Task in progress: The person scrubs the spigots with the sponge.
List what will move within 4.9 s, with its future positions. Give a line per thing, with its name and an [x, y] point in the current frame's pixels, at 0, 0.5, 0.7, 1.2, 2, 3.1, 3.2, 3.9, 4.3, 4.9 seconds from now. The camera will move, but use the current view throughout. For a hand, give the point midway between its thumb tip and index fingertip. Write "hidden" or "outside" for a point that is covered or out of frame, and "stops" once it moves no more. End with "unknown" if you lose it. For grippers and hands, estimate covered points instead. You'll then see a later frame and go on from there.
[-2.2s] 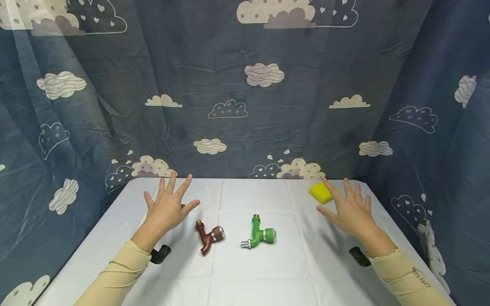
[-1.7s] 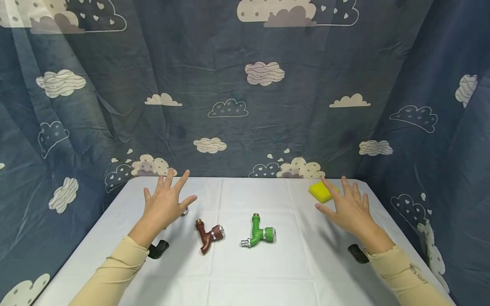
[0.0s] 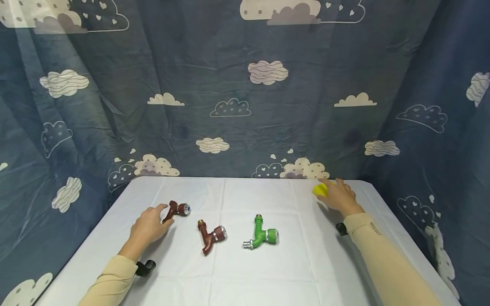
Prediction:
yellow sponge: [321, 190] [321, 190] [321, 190] [322, 190] [324, 180] [283, 187] [278, 189] [257, 205] [256, 205] [251, 207]
brown spigot: [175, 210] [176, 210] [176, 210] [176, 209] [179, 203] [222, 199] [226, 200] [239, 211] [236, 215] [234, 216]
left hand: [177, 212] [179, 216] [178, 217] [177, 216] [178, 207] [217, 200] [221, 202] [239, 210] [241, 211] [244, 208]
right hand: [326, 187] [328, 191] [328, 191] [329, 190] [327, 178] [282, 185] [278, 188] [257, 204] [254, 207] [250, 210]

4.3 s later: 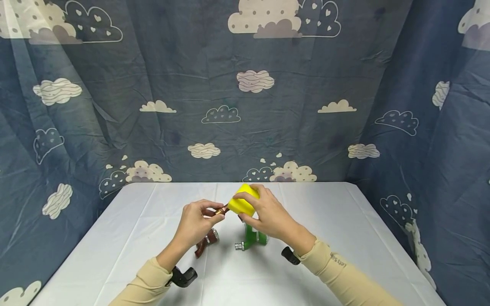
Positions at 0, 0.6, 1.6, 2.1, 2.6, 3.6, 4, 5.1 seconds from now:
yellow sponge: [243, 201] [239, 202] [248, 196] [240, 196] [240, 198] [253, 191] [248, 196] [270, 195]
brown spigot: [225, 209] [223, 208] [229, 204] [226, 205] [222, 204] [235, 199] [232, 202] [251, 191]
left hand: [232, 211] [235, 208] [233, 207] [237, 205] [234, 202] [240, 205] [243, 201] [249, 201]
right hand: [244, 207] [240, 210] [249, 200] [241, 201] [244, 205] [255, 195] [250, 201] [272, 200]

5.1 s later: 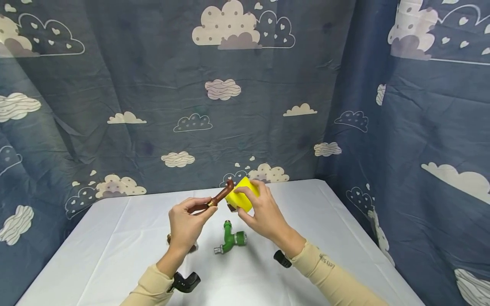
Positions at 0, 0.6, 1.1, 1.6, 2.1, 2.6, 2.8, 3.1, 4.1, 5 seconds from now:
yellow sponge: [242, 195] [239, 190] [229, 195] [229, 198] [244, 193] [247, 181] [243, 178] [237, 178] [236, 182] [233, 199]
brown spigot: [224, 193] [222, 198] [213, 203] [222, 185] [220, 188] [228, 189] [230, 193] [232, 198] [229, 202] [226, 174]
left hand: [223, 202] [227, 204] [225, 200] [220, 197] [217, 197] [222, 203] [229, 206] [236, 208] [236, 202] [230, 194]
right hand: [245, 200] [242, 192] [231, 200] [232, 205] [246, 196] [255, 178] [253, 174] [245, 176] [243, 190] [238, 211]

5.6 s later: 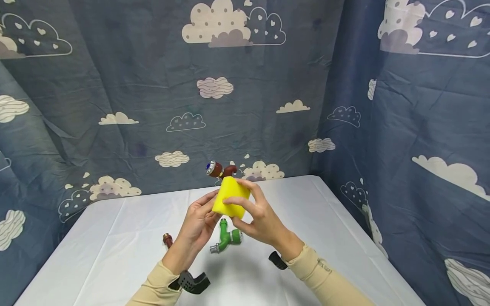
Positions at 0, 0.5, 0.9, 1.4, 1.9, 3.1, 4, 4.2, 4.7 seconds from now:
yellow sponge: [231, 197] [244, 181] [247, 176] [244, 186] [245, 192] [237, 200] [226, 199] [223, 198] [221, 198]
brown spigot: [223, 173] [225, 186] [228, 191] [225, 199] [224, 201] [224, 212] [226, 221] [223, 220] [221, 221]
left hand: [228, 193] [231, 201] [231, 207] [226, 210] [221, 206] [220, 198] stops
right hand: [237, 209] [247, 190] [252, 182] [252, 182] [251, 189] [241, 202] [231, 204] [229, 205] [226, 206]

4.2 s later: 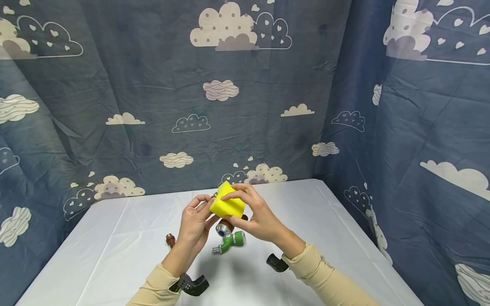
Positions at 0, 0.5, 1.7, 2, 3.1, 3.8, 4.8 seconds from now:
yellow sponge: [227, 201] [225, 200] [235, 191] [236, 189] [236, 193] [232, 204] [236, 197]
brown spigot: [227, 223] [225, 223] [228, 213] [228, 211] [224, 219] [224, 215] [217, 199]
left hand: [221, 198] [222, 197] [230, 209] [226, 209] [224, 218] [223, 216] [215, 202]
right hand: [233, 208] [231, 208] [238, 200] [240, 198] [239, 198] [238, 202] [244, 195]

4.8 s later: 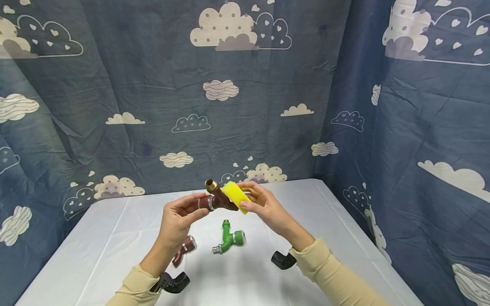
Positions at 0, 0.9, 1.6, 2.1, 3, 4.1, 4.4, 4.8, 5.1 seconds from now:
yellow sponge: [237, 196] [235, 195] [235, 198] [238, 191] [262, 195] [271, 201] stops
brown spigot: [217, 198] [219, 190] [226, 219] [220, 223] [152, 217] [130, 231] [129, 232] stops
left hand: [216, 202] [217, 194] [224, 208] [217, 217] [151, 216] [130, 234] [128, 236] stops
right hand: [244, 194] [240, 205] [238, 210] [243, 200] [265, 200] [273, 207] stops

